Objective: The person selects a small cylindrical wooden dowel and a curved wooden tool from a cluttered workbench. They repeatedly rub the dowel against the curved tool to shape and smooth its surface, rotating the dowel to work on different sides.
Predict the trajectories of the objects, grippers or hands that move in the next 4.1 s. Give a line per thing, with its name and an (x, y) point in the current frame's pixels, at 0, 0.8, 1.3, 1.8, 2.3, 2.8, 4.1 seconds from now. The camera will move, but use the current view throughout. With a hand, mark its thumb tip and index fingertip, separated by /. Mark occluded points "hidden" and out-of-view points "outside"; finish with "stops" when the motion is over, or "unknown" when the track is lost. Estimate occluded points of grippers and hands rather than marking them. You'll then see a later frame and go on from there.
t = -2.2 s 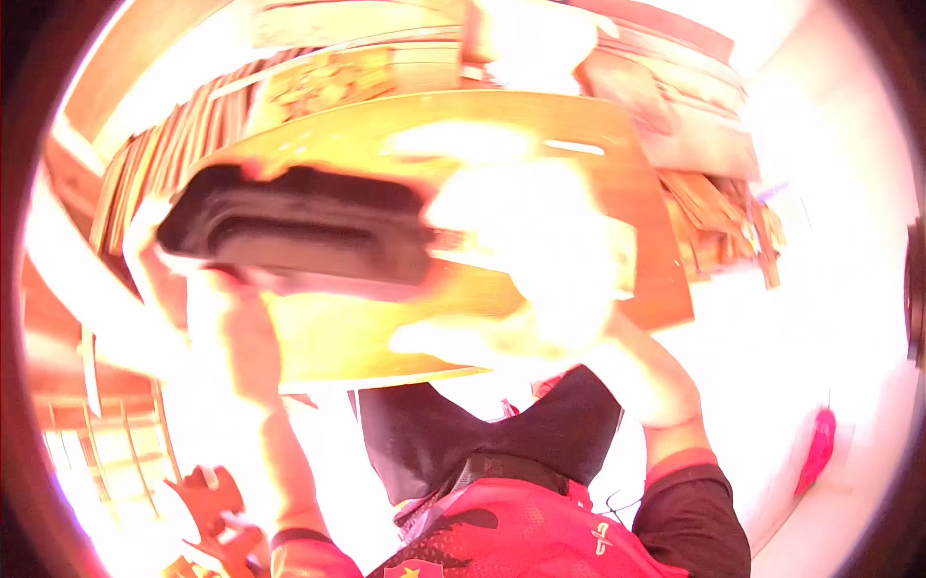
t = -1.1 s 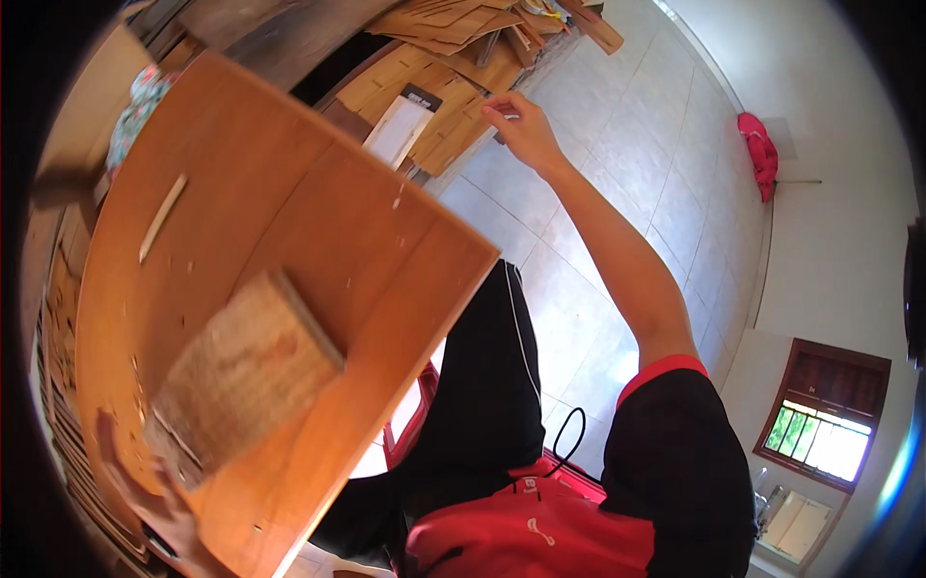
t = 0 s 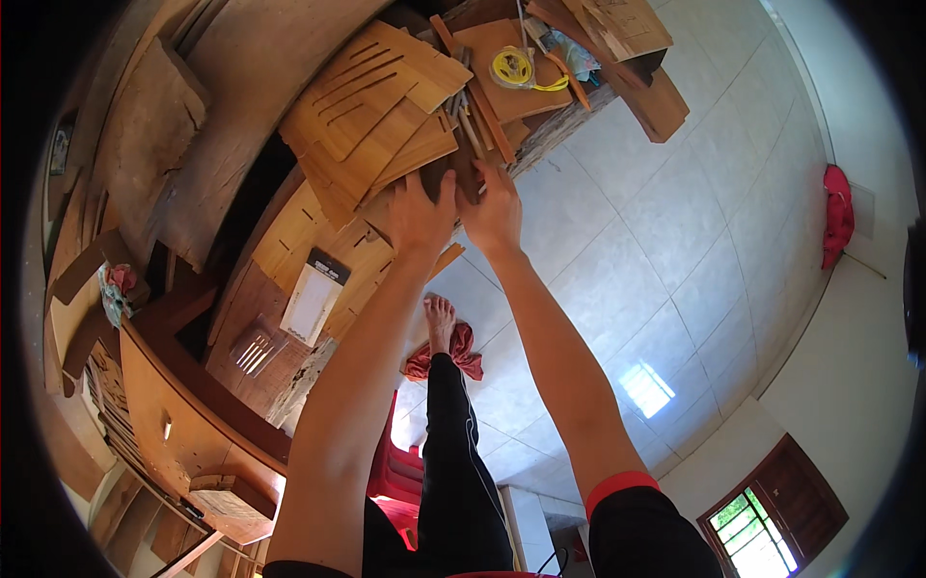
wood-handled carving chisel: hidden hidden (421, 266) (180, 457) (211, 469) (215, 459) (201, 470)
wood-handled carving chisel: hidden hidden hidden hidden (539, 201) (194, 454) (195, 458)
pair of dark wooden sticks: hidden hidden (442, 194) hidden hidden hidden (494, 200)
left hand: (457, 176)/(411, 171) (472, 173)/(428, 164) (430, 273)/(437, 267) (189, 462)/(206, 467) (206, 465)/(212, 466) (203, 452)/(214, 466) (451, 341)/(432, 318)
right hand: (461, 192)/(476, 166) (480, 166)/(487, 165) (451, 317)/(452, 307) (521, 136)/(529, 122) (560, 218)/(573, 216) (218, 454)/(218, 450) (490, 256)/(513, 235)

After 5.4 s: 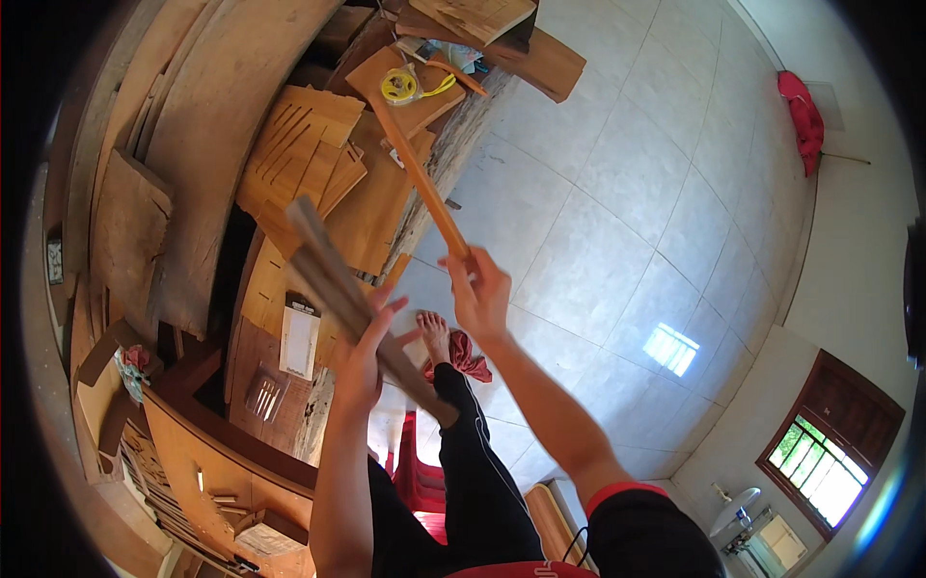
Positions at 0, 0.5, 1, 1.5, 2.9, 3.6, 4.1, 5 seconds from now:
pair of dark wooden sticks: (365, 314) (255, 449) outside (281, 549) (270, 560) stops
orange-brown wooden stick: (420, 176) (213, 409) (260, 577) (272, 553) hidden hidden hidden hidden
slotted wood veneer sheets: (301, 156) (301, 156) (301, 156) (301, 156) (301, 156) (296, 197) (303, 275) (293, 262)
left hand: (385, 311)/(382, 295) (283, 443)/(264, 410) (270, 569)/(273, 575) (276, 542)/(281, 554) (277, 377)/(278, 369) (280, 286)/(291, 280) (333, 366)/(337, 355) (397, 134)/(373, 137)
right hand: (451, 259)/(453, 254) (393, 455)/(378, 437) (256, 494)/(246, 490) (274, 494)/(260, 490) (411, 246)/(421, 221) (324, 227)/(344, 244) (372, 290)/(386, 298) (469, 94)/(467, 79)

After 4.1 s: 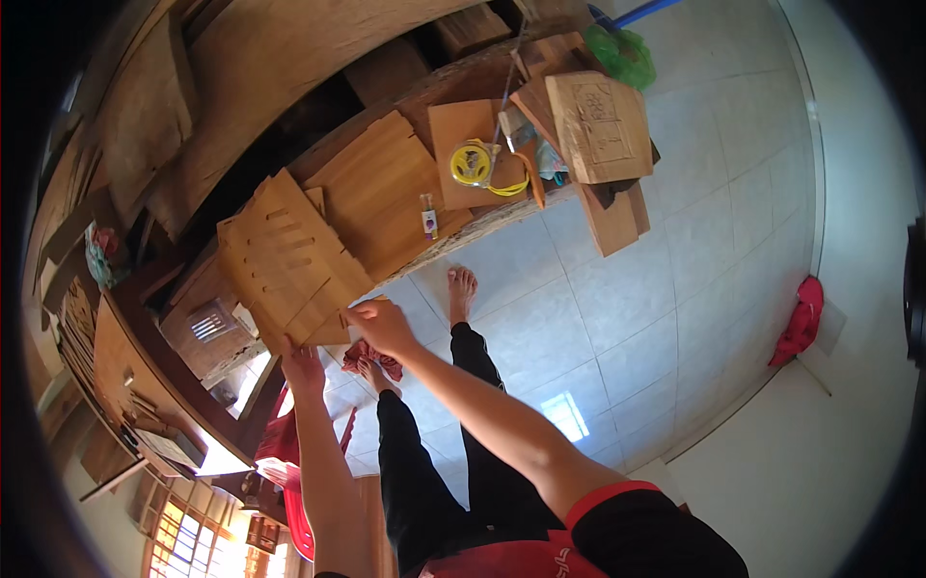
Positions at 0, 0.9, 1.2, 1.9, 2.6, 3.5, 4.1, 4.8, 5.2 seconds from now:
orange-handled paintbrush: (525, 156) (530, 166) (551, 227) (256, 414) (152, 396) stops
yellow tape measure: (472, 163) (472, 163) (480, 156) (249, 488) (172, 505) (163, 486) stops
square wooden blocks: (473, 153) (473, 153) (473, 153) (473, 153) (473, 153) (473, 153) (473, 153) (474, 148) (400, 171)
small light-blue floral cloth: (550, 159) (550, 159) (550, 159) (550, 159) (550, 159) (550, 159) (556, 153) (539, 140) (532, 139)
left hand: (280, 339)/(287, 328) (439, 212)/(417, 193) (491, 165)/(461, 140) (294, 466)/(277, 431) (182, 475)/(183, 479) unknown
right hand: (343, 313)/(351, 319) (532, 194)/(540, 178) (550, 260)/(556, 242) (309, 425)/(297, 398) (176, 388)/(174, 383) (466, 271)/(475, 261) (529, 133)/(531, 134) (517, 130)/(517, 135) (505, 156)/(531, 139)

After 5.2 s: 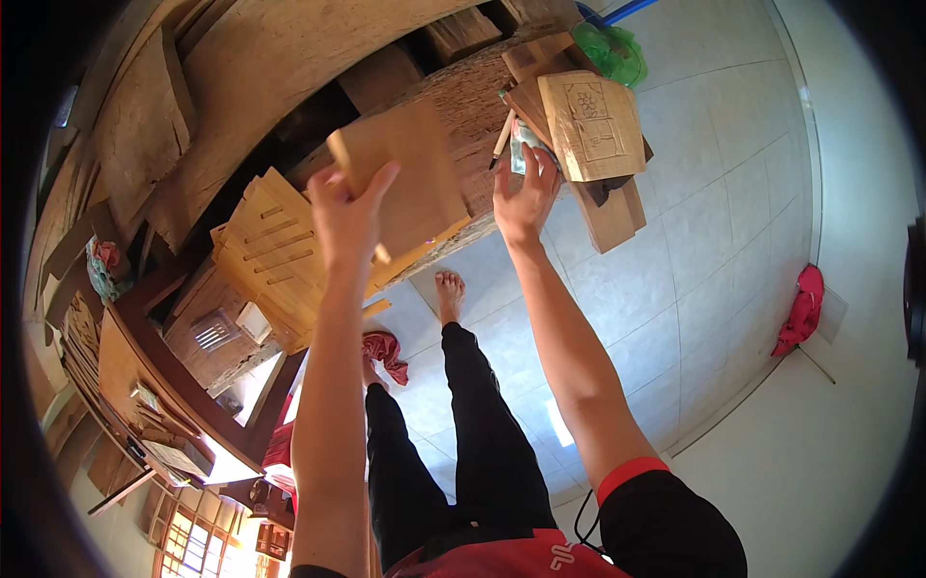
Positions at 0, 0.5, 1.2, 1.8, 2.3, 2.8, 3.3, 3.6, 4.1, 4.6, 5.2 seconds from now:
square wooden blocks: (401, 181) (351, 333) (323, 347) (555, 134) (588, 116) (605, 118) (576, 227) (481, 409) (278, 547) (201, 552) (172, 535)
stack of wooden offcuts: (587, 137) (587, 137) (587, 137) (587, 137) (598, 160) (588, 184) (534, 302) (391, 449) (202, 554) (173, 550) (165, 510)
bunch of toothbrushes, pencil and carving tool: (503, 137) (500, 124) (479, 138) (645, 118) (669, 151) (679, 189) (638, 310) (559, 478) (292, 551) (165, 536) (155, 514)
small light-blue floral cloth: (527, 147) (501, 145) (482, 150) hidden hidden hidden hidden hidden hidden hidden hidden
left hand: (395, 169)/(349, 170) (346, 333)/(313, 327) (320, 349)/(291, 335) (509, 121)/(528, 121) (576, 107)/(516, 107) (563, 112)/(573, 99) (501, 238)/(543, 203) (355, 478)/(387, 374) outside/(240, 535) (209, 566)/(201, 540) (185, 541)/(184, 520)
right hand: (501, 162)/(526, 145) (488, 145)/(518, 138) (479, 159)/(497, 149) (639, 75)/(625, 105) (645, 80)/(623, 101) (659, 127)/(640, 133) (638, 246)/(621, 247) (530, 429)/(535, 384) (281, 571)/(264, 526) (180, 557)/(165, 521) (159, 529)/(160, 510)

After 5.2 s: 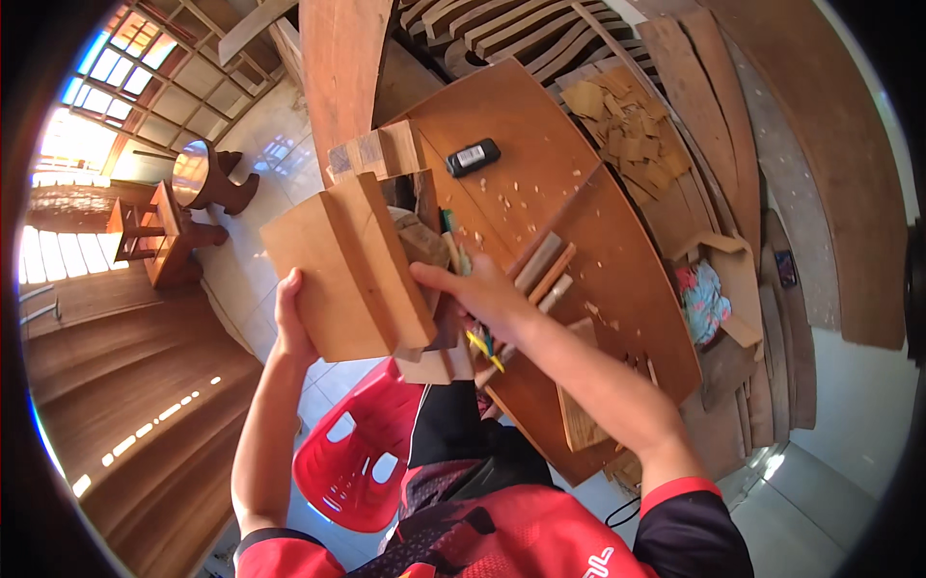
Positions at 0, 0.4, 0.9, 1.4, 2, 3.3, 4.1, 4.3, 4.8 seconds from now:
square wooden blocks: (349, 270) (363, 174) (384, 163) (372, 173) (359, 161) (403, 138) (395, 159) (393, 161) (389, 180)
stack of wooden offcuts: (408, 253) (407, 203) (408, 213) (394, 222) (373, 215) (416, 194) (410, 208) (402, 203) (399, 206)
bunch of toothbrushes, pencil and carving tool: (466, 282) (444, 199) (455, 203) (533, 221) (587, 281) (592, 287) stops
small light-blue floral cloth: hidden hidden hidden (531, 212) (582, 294) (629, 358) (641, 327) (644, 320) (644, 320)
left hand: (293, 268)/(335, 257) (306, 183)/(331, 192) (322, 169)/(342, 182) (323, 162)/(338, 174) (308, 137)/(309, 150) (385, 86)/(369, 68) (386, 105)/(358, 85) (383, 97)/(345, 74) (334, 149)/(345, 130)
right hand: (415, 269)/(428, 255) (406, 173)/(419, 186) (421, 172)/(421, 191) (522, 208)/(516, 215) (582, 288)/(591, 277) (626, 365)/(634, 352) (623, 290)/(646, 281) (578, 301)/(601, 282) (513, 350)/(537, 320)

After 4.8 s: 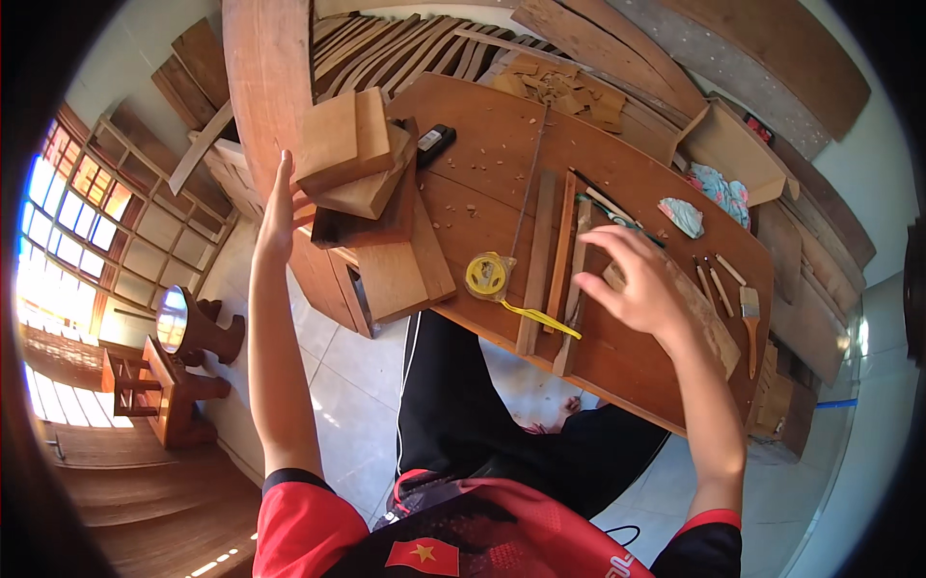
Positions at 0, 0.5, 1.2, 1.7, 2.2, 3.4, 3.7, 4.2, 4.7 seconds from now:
thick notched wooden plank: (680, 315) (680, 315) (680, 315) (680, 315) (680, 315) (671, 330) (674, 331) (670, 333) (678, 330)
pair of dark wooden sticks: (556, 273) (556, 273) (556, 273) (556, 273) (556, 273) (556, 273) (554, 272) (516, 257) (527, 217)
orange-brown wooden stick: (560, 253) (560, 253) (560, 253) (560, 253) (560, 253) (560, 253) (558, 250) (524, 229) (533, 206)
yellow tape measure: (488, 275) (488, 275) (488, 275) (488, 275) (488, 275) (443, 255) stops
square wooden blocks: (344, 140) (344, 140) (359, 113) (383, 88) stops
stack of wooden offcuts: (376, 220) (385, 222) (364, 194) (372, 158) (389, 155) stops
left hand: (287, 152)/(299, 166) (329, 135)/(323, 116) (350, 124)/(343, 95) (363, 92)/(367, 69) (350, 100)/(346, 81) (465, 253)/(442, 224) (582, 261)/(578, 223) (545, 246)/(557, 225) (572, 260)/(578, 232)
right hand: (577, 289)/(583, 238) (422, 326)/(393, 235) (359, 292)/(360, 204) (347, 252)/(374, 165) (639, 289)/(677, 226) (648, 361)/(676, 298) (649, 357)/(676, 296) (647, 365)/(673, 307) (647, 356)/(680, 295)

